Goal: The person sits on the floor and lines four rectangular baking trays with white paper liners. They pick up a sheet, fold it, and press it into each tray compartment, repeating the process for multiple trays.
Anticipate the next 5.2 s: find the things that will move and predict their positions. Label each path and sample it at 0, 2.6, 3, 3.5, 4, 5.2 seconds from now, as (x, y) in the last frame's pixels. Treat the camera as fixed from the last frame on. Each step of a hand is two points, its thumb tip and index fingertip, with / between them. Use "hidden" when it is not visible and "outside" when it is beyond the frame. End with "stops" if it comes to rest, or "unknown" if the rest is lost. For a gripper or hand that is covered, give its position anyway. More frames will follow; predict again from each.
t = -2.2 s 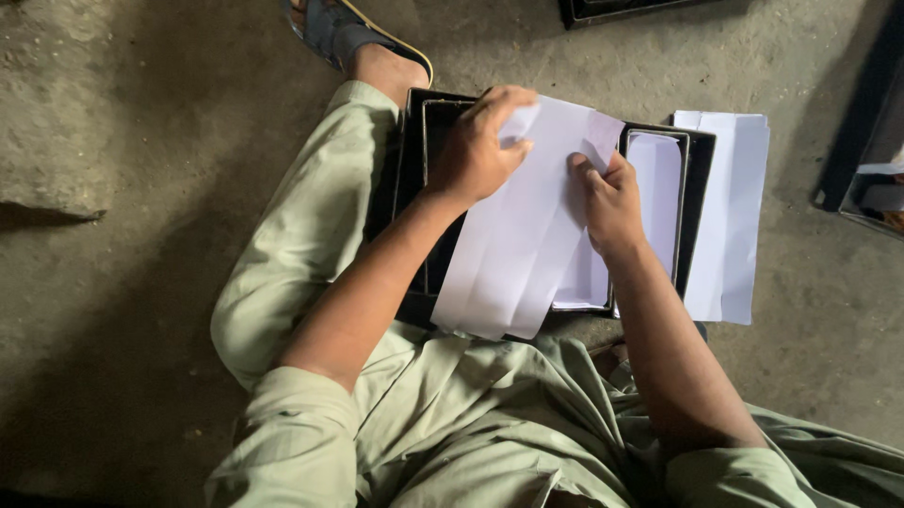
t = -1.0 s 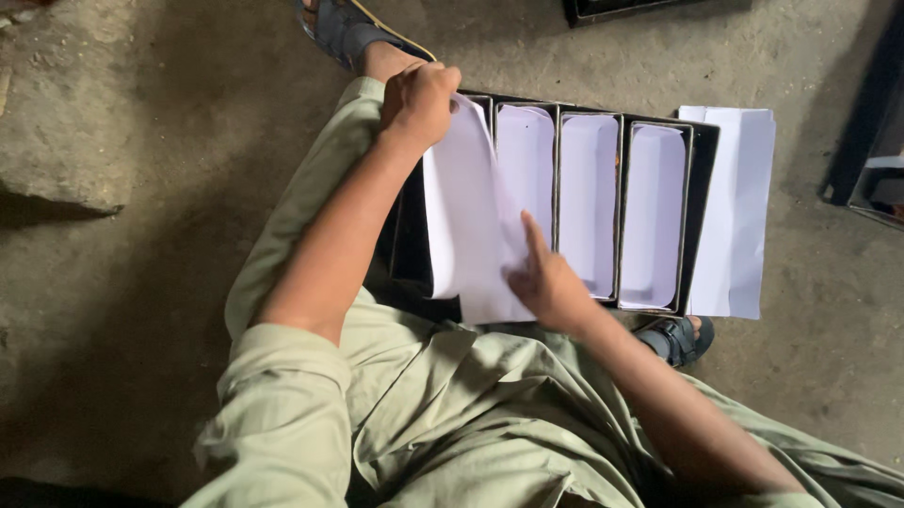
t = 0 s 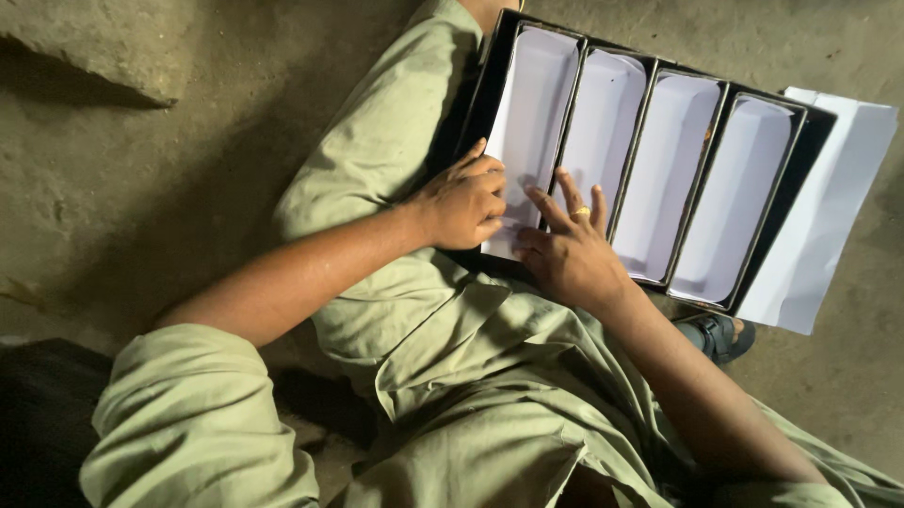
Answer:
white paper liner: (531, 141) (586, 189) hidden hidden hidden hidden
black four-compartment baking tray: hidden hidden (665, 160) (634, 162) (628, 164) (649, 180)
white paper liner: (826, 212) (826, 212) (826, 212) (826, 212) (808, 217) (862, 277)
right hand: (522, 260)/(522, 246) outside outside outside/(876, 483) (737, 266)/(743, 264) (853, 244)/(841, 228)

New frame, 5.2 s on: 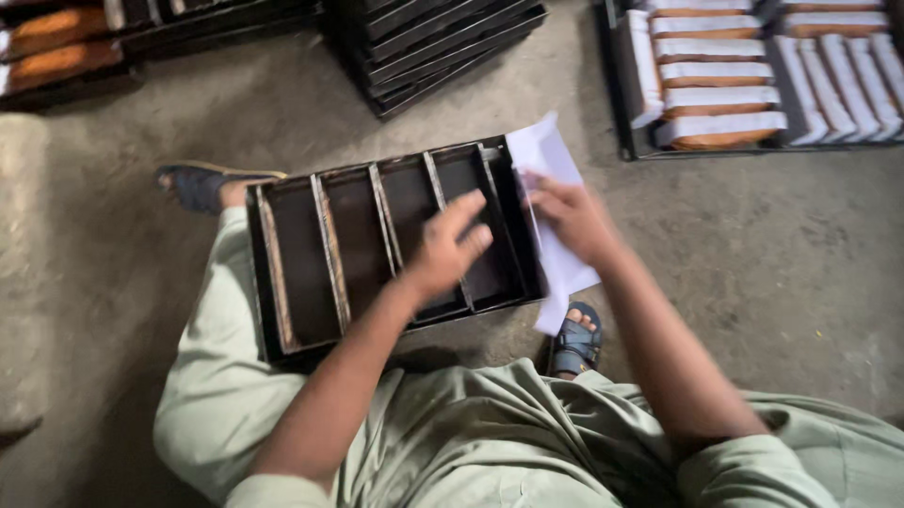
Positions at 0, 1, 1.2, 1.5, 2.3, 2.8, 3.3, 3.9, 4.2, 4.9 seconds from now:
white paper liner: (554, 219) (492, 284) (492, 290) (499, 303) (494, 222) (475, 225) (477, 226) (437, 155) stops
left hand: (487, 238)/(482, 207) (461, 215)/(469, 205) (474, 212)/(483, 206) (496, 201)/(498, 202) (448, 216)/(465, 187) (483, 292)/(471, 290) (475, 214)/(467, 195) (489, 280)/(474, 275) (495, 292)/(477, 291) (484, 241)/(480, 216)
right hand: (530, 206)/(522, 202) (521, 229)/(509, 220) (525, 225)/(509, 215) (521, 236)/(520, 209) (564, 308)/(517, 261) (506, 322)/(503, 295) (491, 338)/(479, 296) (546, 248)/(556, 237) (557, 256)/(560, 255) (532, 214)/(547, 221)

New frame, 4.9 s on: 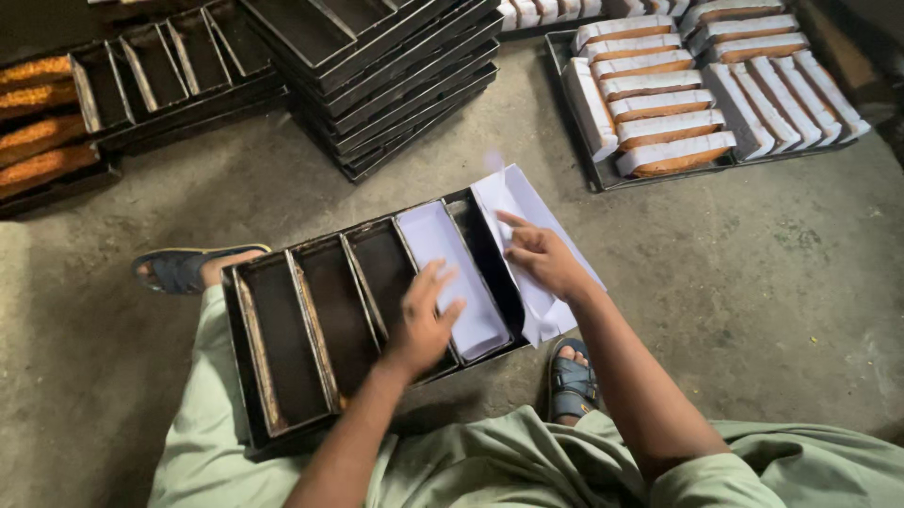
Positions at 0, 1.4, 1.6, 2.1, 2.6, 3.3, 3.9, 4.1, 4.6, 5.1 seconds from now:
white paper liner: (520, 257) (415, 363) (416, 357) (420, 349) (428, 332) (424, 307) (390, 306) (388, 304) (395, 302) (396, 295)
left hand: (459, 296)/(452, 271) (396, 279)/(403, 276) (397, 276)/(403, 273) (399, 261)/(389, 242) (389, 264)/(387, 260) (370, 227)/(373, 225) (377, 341)/(393, 313) (402, 371)/(395, 368) (410, 367)/(399, 368) (401, 307)/(394, 302)
right hand: (505, 261)/(520, 265) (447, 264)/(434, 264) (438, 271)/(424, 265) (446, 262)/(429, 260) (450, 266)/(440, 260) (453, 312)/(454, 254) (479, 353)/(428, 335) (449, 371)/(434, 363) (449, 381)/(441, 372) (420, 403)/(407, 366)

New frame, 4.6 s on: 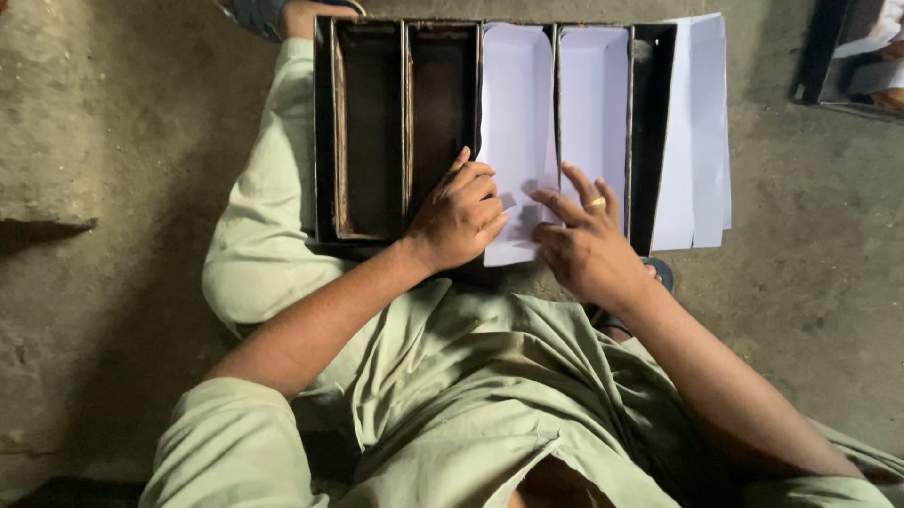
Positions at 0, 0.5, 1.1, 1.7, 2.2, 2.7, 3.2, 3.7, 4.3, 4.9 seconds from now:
white paper liner: (691, 134) (691, 134) (691, 134) (677, 128) (678, 144) (722, 109) (500, 158) (496, 158) (491, 180) (457, 155)
left hand: (503, 223)/(491, 219) (515, 149)/(508, 140) (506, 162)/(504, 133) (456, 195)/(447, 153) (466, 196)/(456, 150) (500, 145)/(497, 77) (478, 61)/(482, 53) (449, 49)/(453, 39) (481, 66)/(490, 48) (438, 23)/(441, 11)
right hand: (541, 255)/(534, 242) (502, 265)/(502, 221) (607, 436)/(546, 377) (646, 202)/(658, 192) (658, 188)/(662, 193) (695, 116)/(686, 120) (553, 100)/(568, 71) (548, 85)/(540, 54) (537, 105)/(532, 68) (500, 252)/(506, 176)

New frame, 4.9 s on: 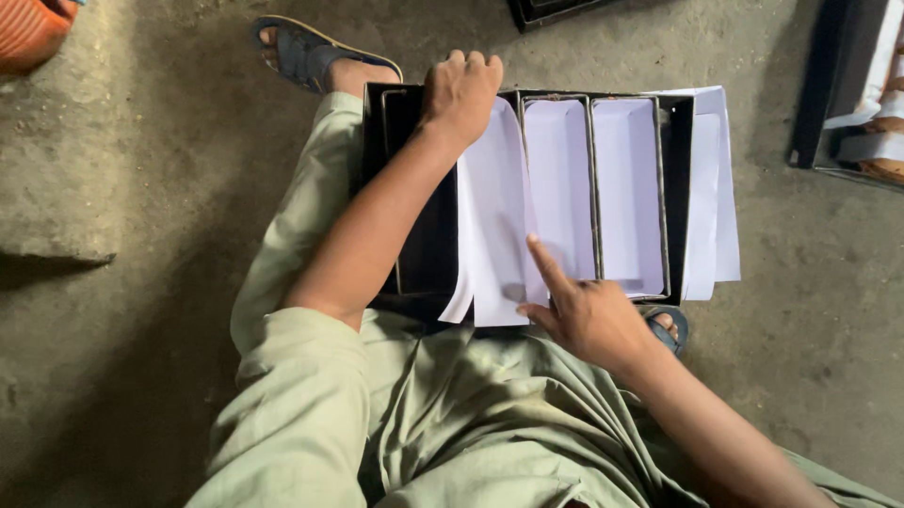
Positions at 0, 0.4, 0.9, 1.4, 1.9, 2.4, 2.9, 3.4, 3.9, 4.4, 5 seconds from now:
white paper liner: (493, 212) (490, 209) (490, 194) (496, 184) stops
white paper liner: (703, 195) (703, 195) (703, 195) (703, 195) (699, 197) (693, 189) (680, 188) (492, 236) (486, 233) (497, 245) (418, 210)
left hand: (479, 94)/(482, 84) (468, 279)/(478, 270) (500, 223)/(488, 215) (493, 222)/(490, 198) (492, 251)/(500, 217) (509, 247)/(511, 214) (545, 207)/(543, 151) (477, 139)/(483, 125) (462, 155)/(468, 146) (475, 158)/(475, 140) (400, 87)/(403, 79)
right hand: (538, 306)/(545, 235) (555, 301)/(519, 279) (489, 317)/(493, 272) (653, 216)/(655, 190) (662, 254)/(678, 247) (675, 254)/(682, 260) (646, 217)/(657, 212) (541, 172)/(527, 166) (539, 165)/(523, 153) (538, 172)/(521, 143) (475, 302)/(486, 219)

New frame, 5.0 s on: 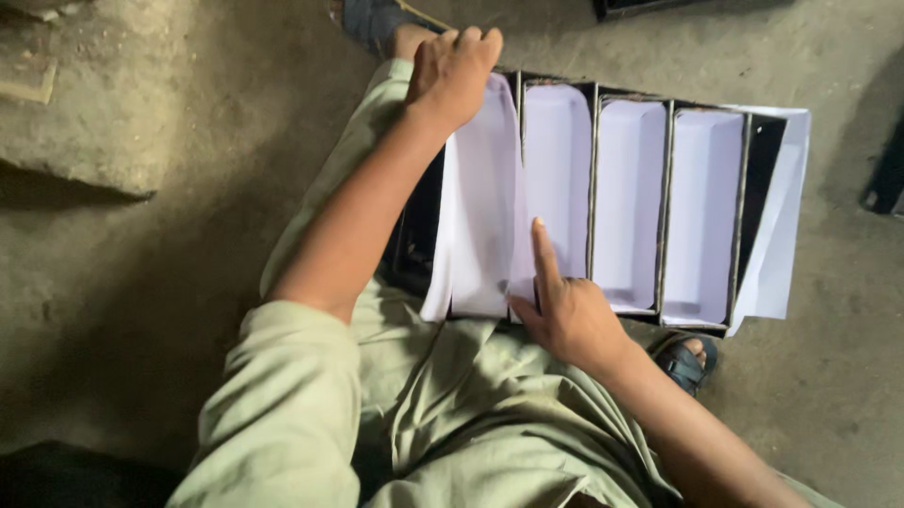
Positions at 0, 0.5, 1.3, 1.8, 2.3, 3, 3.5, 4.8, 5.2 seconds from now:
white paper liner: (477, 198) (483, 193) (481, 180) (522, 210) (522, 210) hidden hidden hidden hidden
black four-compartment baking tray: hidden hidden hidden hidden hidden (571, 182) (514, 185) (586, 205) (586, 205)
white paper liner: (771, 219) (771, 219) (771, 219) (771, 219) (771, 219) (771, 219) (771, 219) (703, 262) (672, 253)
left hand: (475, 63)/(480, 56) (444, 276)/(456, 274) (487, 132)/(487, 116) outside unknown
right hand: (517, 300)/(544, 217) (526, 302)/(497, 280) (466, 315)/(457, 265) (548, 228)/(554, 168) outside (891, 301)/(878, 248) outside (784, 271)/(833, 252) (809, 241)/(787, 242)

